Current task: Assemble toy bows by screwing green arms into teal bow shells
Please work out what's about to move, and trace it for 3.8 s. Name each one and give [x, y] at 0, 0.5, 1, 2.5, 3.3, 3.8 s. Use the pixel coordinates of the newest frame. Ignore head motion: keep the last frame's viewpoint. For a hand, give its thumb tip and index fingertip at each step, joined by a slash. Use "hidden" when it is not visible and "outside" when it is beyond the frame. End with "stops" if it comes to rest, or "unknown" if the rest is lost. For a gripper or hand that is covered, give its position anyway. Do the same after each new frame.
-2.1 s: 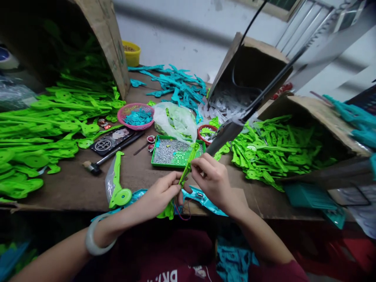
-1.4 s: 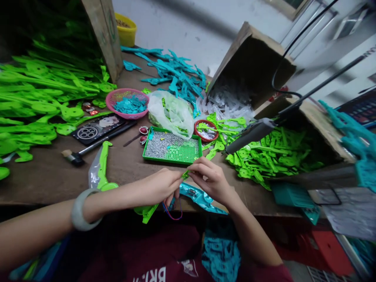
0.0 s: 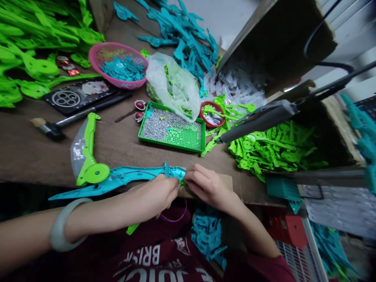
left hand: [176, 186]/[169, 199] [179, 189]/[171, 205] [177, 186]/[173, 196] [172, 195]/[179, 192] [174, 194]/[180, 193] [167, 196]/[178, 192]
right hand: [188, 183]/[184, 183] [190, 186]/[187, 187] [191, 190]/[184, 183] [192, 188]/[189, 189] [194, 186]/[191, 185] [190, 190]/[182, 184]

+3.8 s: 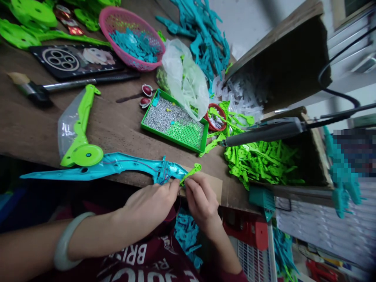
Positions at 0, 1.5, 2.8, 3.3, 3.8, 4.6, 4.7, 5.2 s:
green bow arm half with wire: [186, 179] [199, 180] [233, 186] [246, 185] [238, 172] [223, 185] [223, 184] [220, 182]
left hand: [162, 191]/[173, 188] [187, 188]/[185, 190] [173, 193]/[181, 158] [167, 193]/[174, 168] [182, 188]/[188, 189] [205, 194]/[209, 191] [205, 195]/[208, 193] [205, 192]/[204, 193]
right hand: [187, 188]/[182, 181] [201, 185]/[195, 174] [246, 186]/[245, 186] [259, 189]/[259, 191] [254, 176]/[251, 181] [234, 177]/[232, 180] [233, 176]/[231, 179] [230, 173]/[227, 177]

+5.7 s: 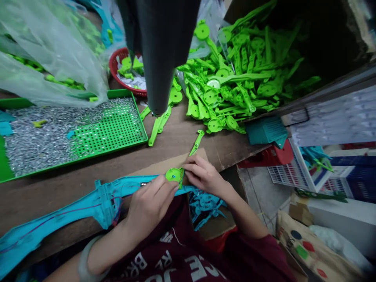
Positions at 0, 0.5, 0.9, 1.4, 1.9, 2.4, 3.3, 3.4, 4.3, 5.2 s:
green bow arm half with wire: [188, 160] [188, 157] [189, 159] [183, 160] [187, 158] [185, 159] [188, 156] [188, 155] [186, 158] [176, 155]
left hand: [175, 187]/[176, 188] [164, 179]/[162, 183] [165, 181]/[165, 189] [165, 180]/[162, 185] [165, 179]/[162, 183] [166, 183]/[164, 188] [153, 185]/[151, 192] [151, 187]/[152, 192] [150, 176]/[146, 178] [128, 201]/[143, 187]
right hand: [188, 173]/[181, 171] [184, 171]/[183, 172] [184, 169]/[185, 171] [183, 168]/[183, 171] [185, 170]/[178, 172] [177, 173]/[179, 178] [162, 182]/[163, 184] [162, 184]/[162, 186] [162, 188]/[158, 183] [190, 29]/[186, 30]

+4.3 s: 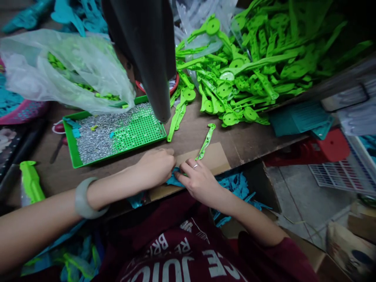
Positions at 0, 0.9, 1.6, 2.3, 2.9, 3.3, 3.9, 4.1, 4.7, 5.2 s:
green bow arm half with wire: [202, 152] [192, 148] stops
translucent plastic blade insert: hidden hidden [224, 153] [259, 142] [200, 147] [197, 149] [199, 142] [199, 141] [199, 141] [195, 152]
left hand: [169, 167]/[166, 169] [153, 186]/[165, 176] [197, 174]/[191, 158] [195, 165]/[190, 154] [184, 184]/[185, 169] [185, 184]/[183, 169] [185, 182]/[185, 169] [185, 183]/[184, 169] [188, 181]/[183, 166] [189, 182]/[185, 164]
right hand: [181, 178]/[177, 174] [199, 28]/[195, 29] [223, 156]/[222, 143] [236, 143]/[242, 144] [191, 154]/[194, 153] [194, 157]/[204, 139] [191, 168]/[185, 163] [191, 168]/[185, 162] [193, 166]/[183, 163] [196, 140]/[205, 123]

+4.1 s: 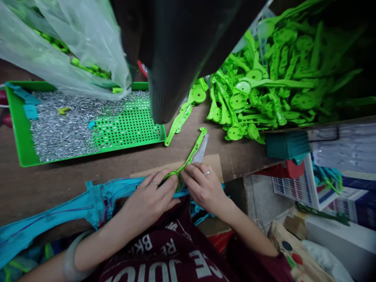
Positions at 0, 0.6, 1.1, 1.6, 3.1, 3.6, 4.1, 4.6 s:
green bow arm half with wire: [190, 158] [191, 156] [189, 159] [189, 159] [182, 175] [182, 175] [186, 164] [167, 178]
translucent plastic blade insert: [200, 152] [200, 152] [194, 163] stops
green bow arm cover: hidden hidden hidden hidden hidden [195, 186] [228, 158] [188, 160]
left hand: [178, 197]/[179, 180] [182, 195]/[178, 177] [182, 196]/[180, 175] [179, 193]/[185, 180] [153, 213]/[155, 197] [177, 217]/[181, 201] [179, 191]/[178, 182] [159, 188]/[162, 187]
right hand: [187, 180]/[180, 172] [190, 179]/[178, 173] [196, 149]/[209, 132] [197, 148]/[199, 134] [239, 76]/[236, 77] [183, 234]/[174, 210] [202, 186]/[209, 169] [177, 196]/[175, 174]

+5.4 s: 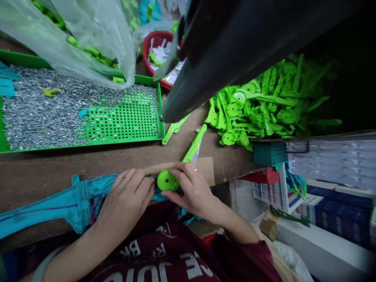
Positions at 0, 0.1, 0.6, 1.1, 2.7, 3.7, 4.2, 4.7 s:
translucent plastic blade insert: [196, 154] [196, 154] [196, 154] [201, 168] [186, 174] stops
green bow arm cover: [186, 159] [186, 159] [186, 161] [190, 162] [182, 168] stops
gray hanging electric screwdriver: [241, 47] [241, 47] [241, 47] [241, 47] [177, 82] [166, 79] [271, 116] [269, 122]
left hand: [153, 183]/[153, 187] [153, 183]/[153, 188] [164, 198]/[174, 191] [169, 198]/[176, 188] [158, 222]/[167, 201] [160, 203]/[173, 188] [159, 204]/[172, 187] [163, 203]/[174, 188]
right hand: [165, 194]/[169, 173] [164, 193]/[168, 174] [205, 152]/[208, 142] [209, 138]/[211, 141] [122, 95]/[131, 89] [105, 89]/[122, 85] [234, 114]/[241, 106] [214, 118]/[223, 102]

